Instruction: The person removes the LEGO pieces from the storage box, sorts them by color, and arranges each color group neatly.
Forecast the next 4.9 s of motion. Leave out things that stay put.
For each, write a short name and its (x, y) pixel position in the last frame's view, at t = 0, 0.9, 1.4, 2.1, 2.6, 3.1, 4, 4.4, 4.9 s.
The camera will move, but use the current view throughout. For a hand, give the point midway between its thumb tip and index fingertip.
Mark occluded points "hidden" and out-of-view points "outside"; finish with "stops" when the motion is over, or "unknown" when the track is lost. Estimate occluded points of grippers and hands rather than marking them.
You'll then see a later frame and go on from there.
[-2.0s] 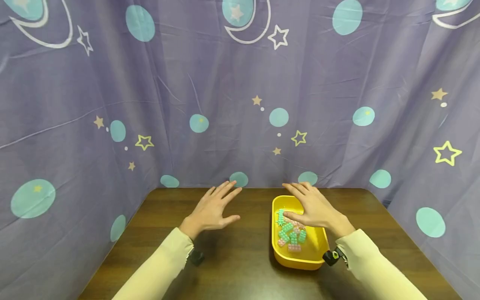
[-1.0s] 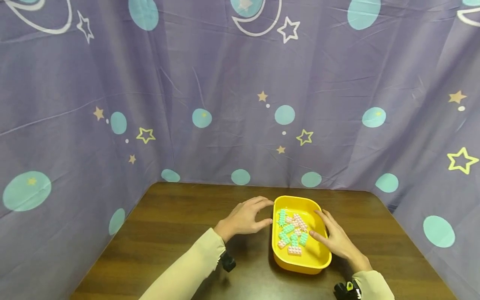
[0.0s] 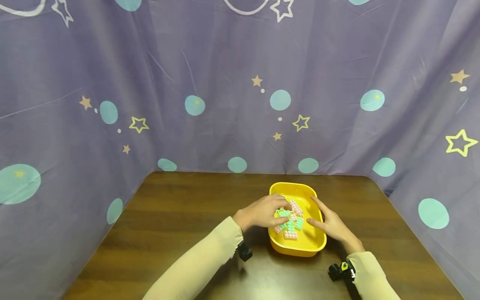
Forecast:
long pink LEGO brick: (290, 235) (290, 235) (290, 235) (292, 236) (293, 224) (276, 206) (238, 197) (232, 198) (228, 202)
left hand: (285, 215) (288, 234) (287, 237) (289, 236) (287, 225) (270, 207) (233, 197) (227, 198) (223, 202)

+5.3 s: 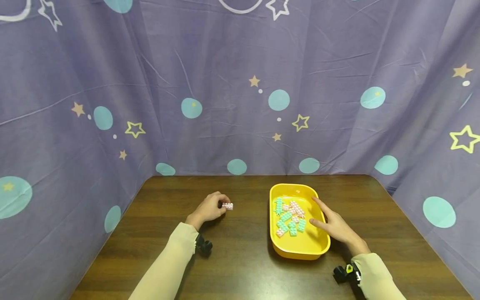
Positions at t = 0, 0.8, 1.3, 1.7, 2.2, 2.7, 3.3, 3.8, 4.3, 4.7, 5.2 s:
left hand: (222, 206) (221, 207) (222, 203) (239, 194) (272, 204) (277, 222) (276, 229) stops

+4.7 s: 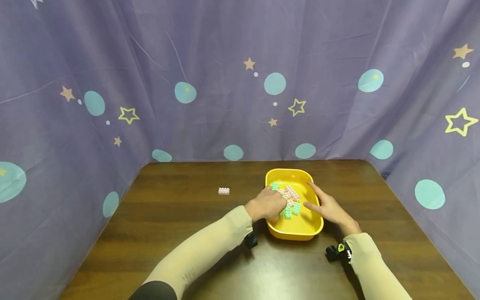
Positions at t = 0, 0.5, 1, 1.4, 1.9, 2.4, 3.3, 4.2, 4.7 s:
small pink LEGO brick: hidden hidden hidden hidden (251, 188) (241, 188) (233, 191) stops
left hand: (270, 214) (272, 213) (276, 208) (271, 201) (249, 191) (240, 191) (230, 193) stops

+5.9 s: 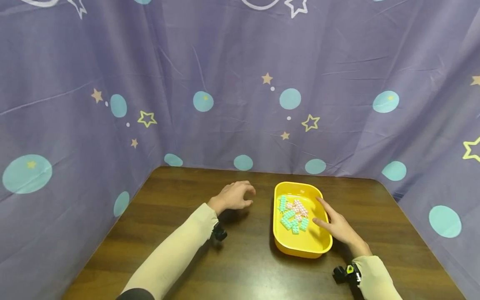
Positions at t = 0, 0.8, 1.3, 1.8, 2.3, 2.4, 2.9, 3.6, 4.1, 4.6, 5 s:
small pink LEGO brick: (299, 217) (299, 217) hidden hidden hidden hidden hidden hidden (299, 207) (295, 197) (284, 189)
left hand: (248, 199) (283, 200) (292, 206) (294, 213) (295, 216) (295, 217) (295, 217) (296, 215) (298, 209) (292, 197) (280, 189)

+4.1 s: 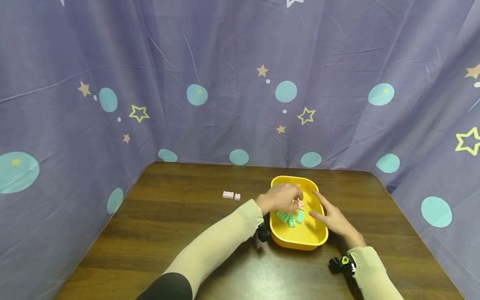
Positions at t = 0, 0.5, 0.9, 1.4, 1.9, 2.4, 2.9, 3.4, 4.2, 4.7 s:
small pink LEGO brick: (295, 202) (291, 191) (280, 184) (264, 185) (255, 195) (250, 198) stops
left hand: (294, 204) (289, 192) (276, 184) (260, 185) (251, 195) (245, 198) stops

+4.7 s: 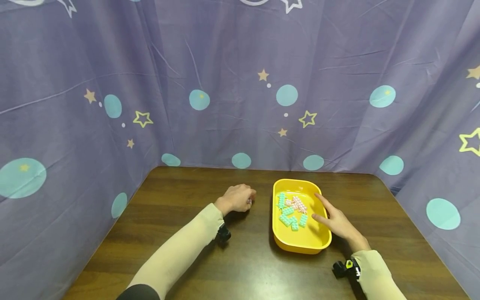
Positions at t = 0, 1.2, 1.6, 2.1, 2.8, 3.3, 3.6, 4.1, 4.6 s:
left hand: (246, 201) (280, 191) (290, 198) (293, 205) (289, 207) (291, 207) (292, 207) (294, 205) (289, 200)

